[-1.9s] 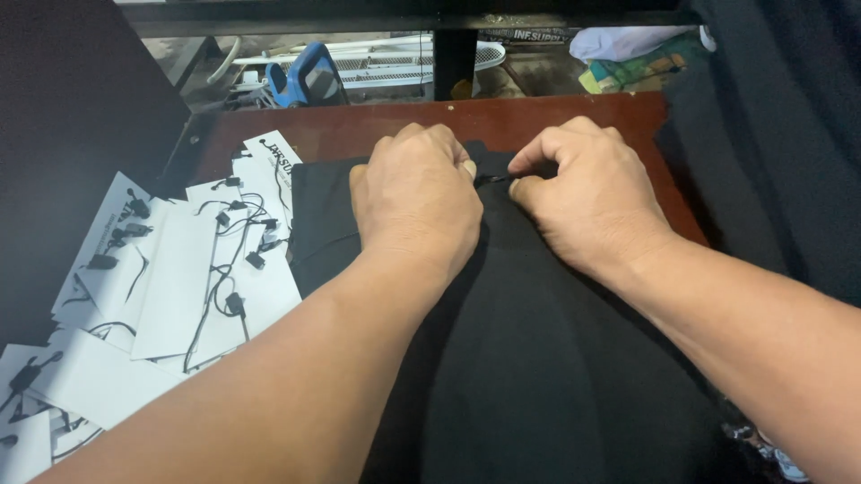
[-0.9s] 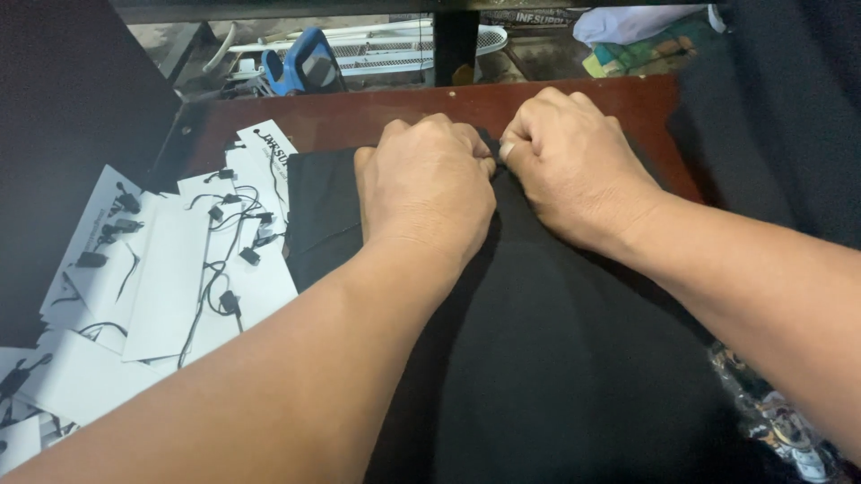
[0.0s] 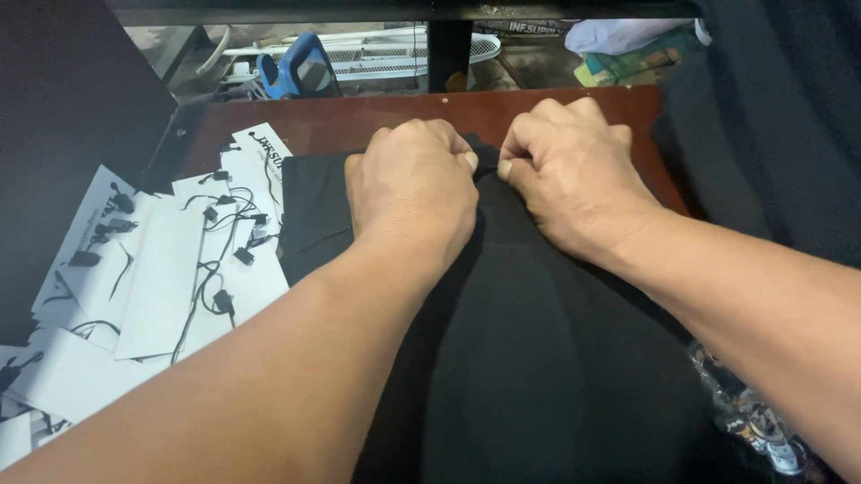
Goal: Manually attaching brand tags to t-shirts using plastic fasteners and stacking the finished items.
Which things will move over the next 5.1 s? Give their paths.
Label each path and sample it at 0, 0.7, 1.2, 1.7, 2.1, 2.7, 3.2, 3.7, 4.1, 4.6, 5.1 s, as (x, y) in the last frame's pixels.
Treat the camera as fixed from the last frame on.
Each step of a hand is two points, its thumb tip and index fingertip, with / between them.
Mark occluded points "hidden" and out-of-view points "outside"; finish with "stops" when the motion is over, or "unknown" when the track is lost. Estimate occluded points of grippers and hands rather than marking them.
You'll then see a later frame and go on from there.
left hand: (460, 154)/(468, 176) (452, 158)/(464, 170) (447, 145)/(457, 163) (466, 148)/(469, 186) (470, 157)/(473, 183) (451, 150)/(461, 172) (453, 155)/(463, 170) (442, 182)/(465, 168) (445, 171)/(461, 162) (452, 155)/(464, 162) (475, 159)/(477, 166)
right hand: (504, 162)/(509, 179) (512, 152)/(518, 178) (512, 154)/(517, 178) (488, 156)/(493, 164) (495, 161)/(498, 170) (519, 175)/(508, 168) (509, 159)/(507, 173) (517, 147)/(518, 178) (516, 158)/(510, 180) (499, 152)/(498, 168) (500, 144)/(499, 163)

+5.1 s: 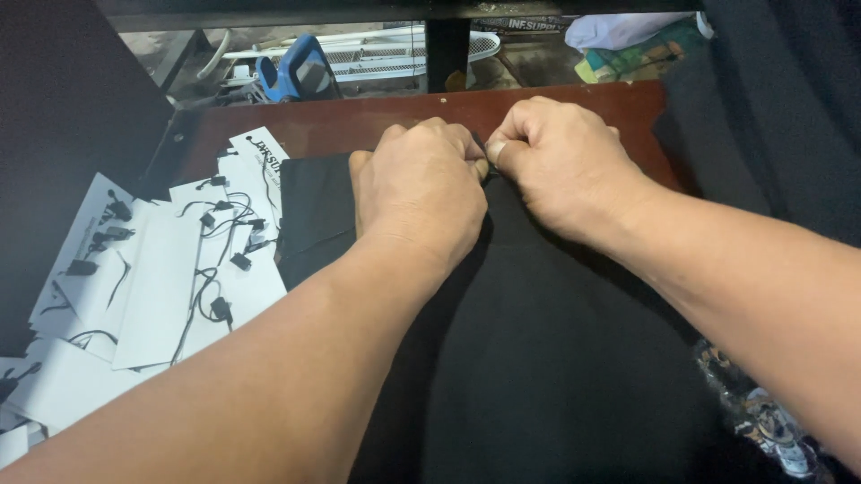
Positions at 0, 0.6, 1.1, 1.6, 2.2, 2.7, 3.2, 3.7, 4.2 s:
black string tag fastener: (491, 171) (492, 159) stops
left hand: (471, 160)/(474, 168) (462, 156)/(476, 167) (437, 143)/(458, 155) (436, 141)/(455, 152) (435, 143)/(454, 154) (436, 143)/(455, 157) (440, 143)/(458, 151) stops
right hand: (497, 145)/(496, 164) (509, 164)/(500, 172) (508, 156)/(503, 171) stops

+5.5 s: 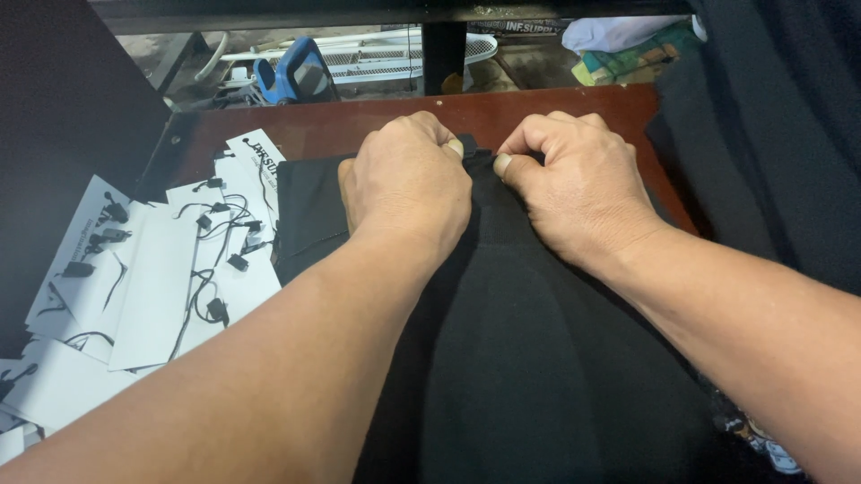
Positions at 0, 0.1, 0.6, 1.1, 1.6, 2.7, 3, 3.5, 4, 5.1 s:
left hand: (430, 144)/(450, 159) (431, 143)/(450, 158) (433, 146)/(452, 158) (440, 149)/(458, 158) (447, 151)/(471, 154) (455, 152)/(465, 164) (455, 145)/(467, 155) (437, 161)/(450, 163) (451, 143)/(465, 161) (457, 143)/(479, 163)

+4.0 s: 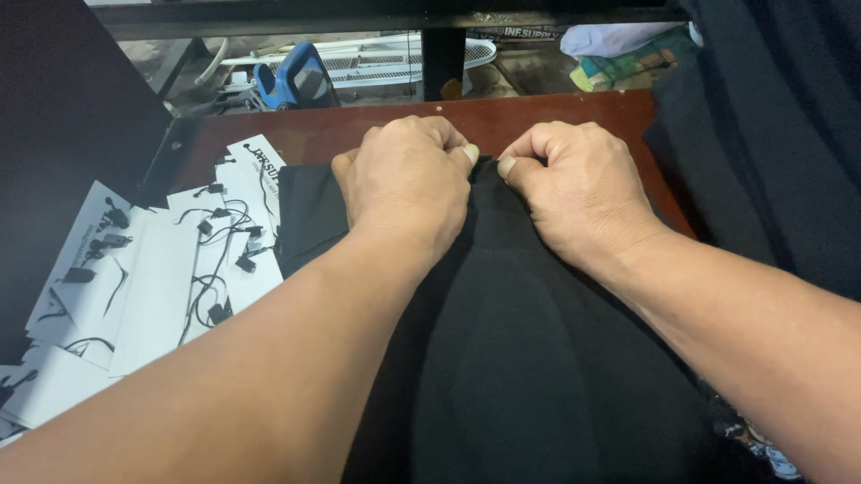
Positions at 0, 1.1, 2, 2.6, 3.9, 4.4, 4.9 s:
left hand: (451, 149)/(465, 167) (457, 149)/(478, 168) (448, 145)/(464, 157) (456, 148)/(469, 157) (443, 146)/(459, 149) (465, 128)/(465, 173) (468, 136)/(473, 169)

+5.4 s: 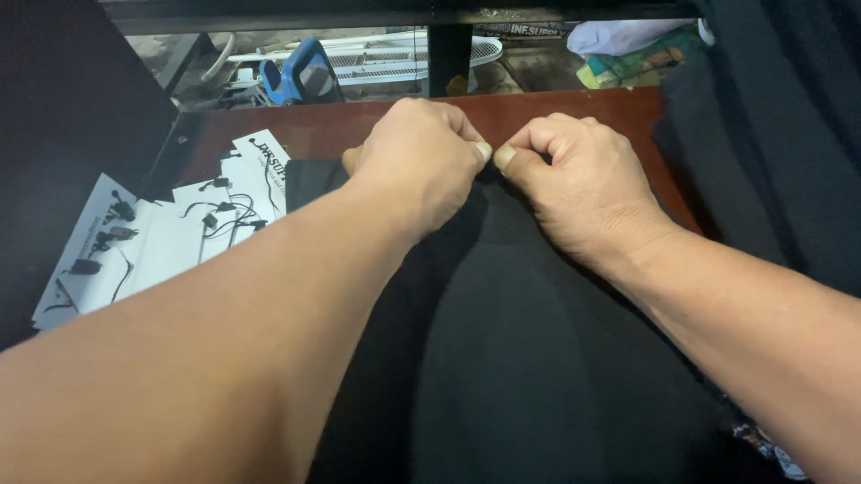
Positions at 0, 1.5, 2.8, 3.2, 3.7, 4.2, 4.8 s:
left hand: (465, 137)/(482, 154) (462, 137)/(487, 151) (469, 134)/(472, 150) (482, 137)/(476, 163) (488, 134)/(497, 162) (456, 154)/(468, 157) (477, 133)/(481, 159)
right hand: (505, 147)/(499, 167) (506, 162)/(498, 166) (500, 156)/(497, 164) (499, 153)/(497, 167) (506, 158)/(495, 168) (527, 154)/(502, 153) (513, 162)/(503, 170)

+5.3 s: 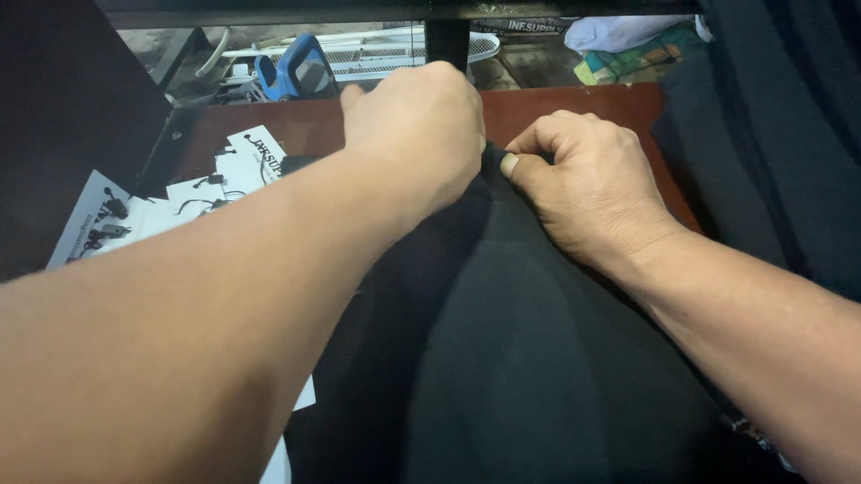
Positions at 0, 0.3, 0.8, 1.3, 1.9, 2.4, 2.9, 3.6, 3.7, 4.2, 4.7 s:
left hand: (444, 144)/(477, 155) (479, 142)/(475, 143) (445, 140)/(475, 150) (435, 132)/(441, 145) (461, 141)/(470, 156) (471, 139)/(479, 154) (477, 139)/(480, 160) (472, 140)/(477, 153) (482, 136)/(479, 148) (477, 136)/(483, 168) (477, 139)/(481, 168)
right hand: (511, 158)/(505, 170) (512, 159)/(505, 168) (513, 163)/(506, 165) (509, 157)/(503, 168) (510, 157)/(502, 167) (510, 157)/(501, 166) (511, 155)/(500, 165) (511, 156)/(499, 165) (510, 156)/(501, 162) (502, 147)/(491, 151) (493, 147)/(486, 150)

